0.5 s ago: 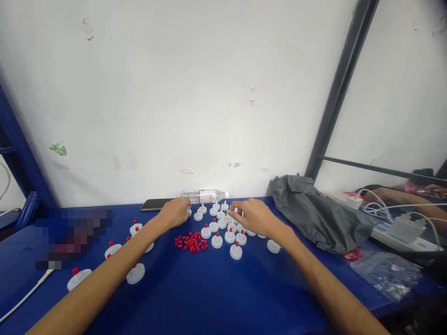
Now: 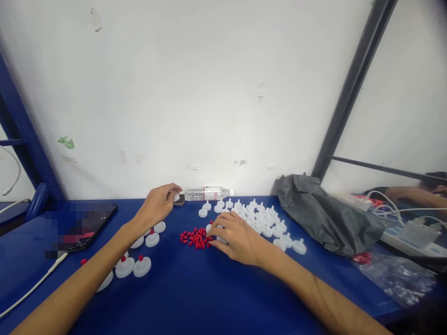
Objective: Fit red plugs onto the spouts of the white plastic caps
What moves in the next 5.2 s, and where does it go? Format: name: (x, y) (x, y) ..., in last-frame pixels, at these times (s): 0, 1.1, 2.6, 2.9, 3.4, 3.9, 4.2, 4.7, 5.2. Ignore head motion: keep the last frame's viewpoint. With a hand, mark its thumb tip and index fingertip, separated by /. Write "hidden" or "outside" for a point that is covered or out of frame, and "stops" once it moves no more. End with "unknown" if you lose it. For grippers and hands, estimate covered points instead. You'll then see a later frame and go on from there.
white plastic spout cap: (176, 197) (193, 216) (207, 227) (206, 228) (205, 228) (212, 217) (236, 213) hidden hidden
small red plug: (209, 240) (211, 222) hidden hidden hidden (214, 220) hidden hidden hidden
left hand: (175, 192)/(182, 192) (203, 225)/(200, 212) (219, 234)/(223, 223) (218, 234)/(222, 225) (219, 236)/(219, 225) (211, 222)/(215, 215) (195, 217)/(200, 217) (204, 225)/(209, 208) (201, 223)/(208, 208)
right hand: (211, 242)/(210, 238) (216, 225)/(212, 223) (212, 234)/(210, 233) (212, 235)/(209, 234) (213, 237)/(210, 236) (220, 222)/(216, 219) (229, 211)/(227, 211) (223, 221)/(223, 222) (221, 222)/(221, 221)

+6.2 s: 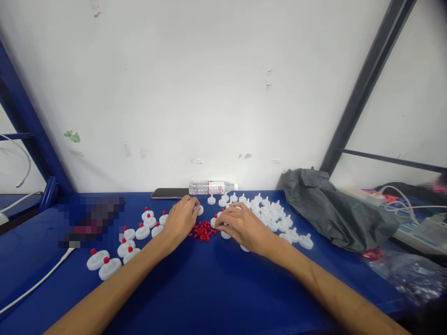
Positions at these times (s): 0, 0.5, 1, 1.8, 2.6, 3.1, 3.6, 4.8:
white plastic spout cap: (200, 209) (214, 210) (216, 212) (216, 211) (216, 218) (215, 221) (214, 221) (244, 204)
small red plug: (214, 227) (220, 211) (218, 215) hidden hidden hidden hidden hidden
left hand: (198, 206)/(200, 208) (217, 213)/(217, 204) (221, 219)/(221, 206) (225, 209)/(224, 201) (227, 223)/(230, 212) (221, 234)/(231, 219) (221, 236)/(232, 225) (207, 211)/(212, 211)
right hand: (219, 228)/(217, 229) (224, 213)/(222, 210) (224, 214)/(221, 213) (227, 214)/(222, 211) (221, 225)/(216, 223) (220, 229)/(213, 229) (219, 231)/(212, 230) (234, 202)/(237, 207)

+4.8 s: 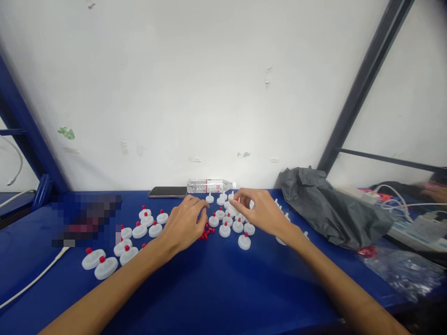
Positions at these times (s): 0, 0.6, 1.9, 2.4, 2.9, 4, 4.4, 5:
white plastic spout cap: (242, 203) (262, 239) (257, 243) (257, 243) (257, 243) (257, 243) hidden hidden
white plastic spout cap: (210, 198) (210, 198) (217, 198) (231, 205) (231, 209) (230, 206) (230, 204) (229, 208)
small red plug: hidden hidden hidden hidden (198, 218) (217, 207) hidden hidden
left hand: (205, 210)/(210, 209) (202, 211)/(210, 210) (214, 193)/(213, 197) (211, 206)/(213, 208) (200, 217)/(200, 222) (214, 209)/(220, 206) (218, 210)/(223, 208) (218, 215)/(226, 215)
right hand: (232, 201)/(235, 205) (259, 236)/(258, 236) (231, 208)/(231, 210) (221, 212)/(220, 202) (223, 212)/(221, 204) (222, 214)/(219, 203) (225, 210)/(219, 199) (226, 219)/(216, 205)

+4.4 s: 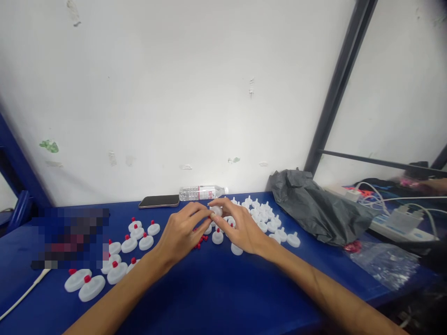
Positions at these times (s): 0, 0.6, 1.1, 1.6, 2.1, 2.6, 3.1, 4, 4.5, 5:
white plastic spout cap: (216, 211) (216, 215) (216, 216) (218, 212) (219, 213) (216, 218) (216, 220) (210, 220) (211, 217) (209, 224)
left hand: (209, 218)/(214, 215) (209, 223)/(217, 222) (210, 223)/(218, 222) (213, 222)/(220, 215) (213, 223)/(219, 221) (213, 224)/(216, 220) (214, 225)/(217, 221) (208, 221)/(208, 223) (214, 222)/(210, 210) (213, 225)/(211, 223)
right hand: (215, 218)/(209, 206) (216, 226)/(206, 212) (218, 228)/(207, 209) (220, 224)/(214, 208) (221, 223)/(211, 212) (226, 227)/(208, 210) (233, 232)/(209, 212) (212, 219)/(211, 216) (216, 213)/(213, 215) (217, 214)/(213, 218)

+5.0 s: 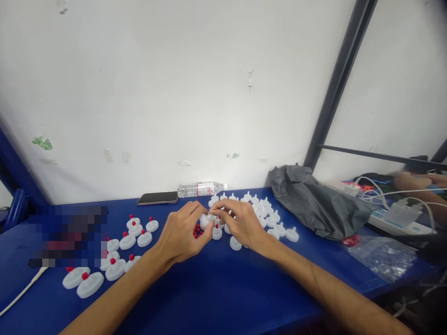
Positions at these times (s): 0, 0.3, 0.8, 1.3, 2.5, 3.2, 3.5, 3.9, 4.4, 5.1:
white plastic spout cap: (206, 221) (205, 221) (203, 218) (204, 218) (205, 223) (208, 219) (204, 217) (206, 215) (240, 199) (256, 234)
left hand: (211, 221)/(209, 219) (210, 222)/(208, 219) (208, 214)/(205, 216) (204, 212)/(202, 223) (203, 208)/(191, 233) (206, 213)/(197, 234) (211, 217)/(204, 227) (216, 220)/(211, 211) (204, 213)/(208, 212) (195, 211)/(199, 202)
right hand: (215, 210)/(210, 215) (212, 212)/(210, 215) (212, 215)/(210, 217) (211, 218)/(218, 229) (210, 222)/(212, 228) (213, 221)/(217, 231) (214, 217)/(218, 230) (216, 213)/(226, 227) (240, 198)/(252, 208) (248, 225)/(268, 235)

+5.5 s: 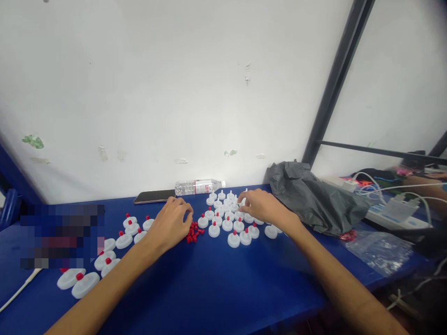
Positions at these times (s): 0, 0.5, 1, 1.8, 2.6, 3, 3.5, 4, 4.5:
white plastic spout cap: (242, 203) (243, 202) (231, 197) (228, 202) (226, 204) (226, 204) (226, 206) (225, 205) (219, 208)
small red plug: hidden hidden hidden hidden (192, 226) (194, 226) (192, 223) (194, 222) (208, 208)
left hand: (191, 212)/(192, 216) (196, 221)/(194, 225) (195, 222)/(196, 227) (191, 225)/(191, 232) (190, 224)/(191, 230) (193, 225)/(191, 231) (186, 227)/(190, 232) (189, 222)/(193, 225) (205, 212)/(209, 210)
right hand: (241, 208)/(240, 205) (237, 203)/(239, 204) (230, 200)/(228, 199) (224, 205)/(223, 206) (224, 206)/(223, 207) (223, 207)/(222, 208) (222, 208)/(222, 209) (222, 208)/(221, 209) (217, 215)/(213, 204)

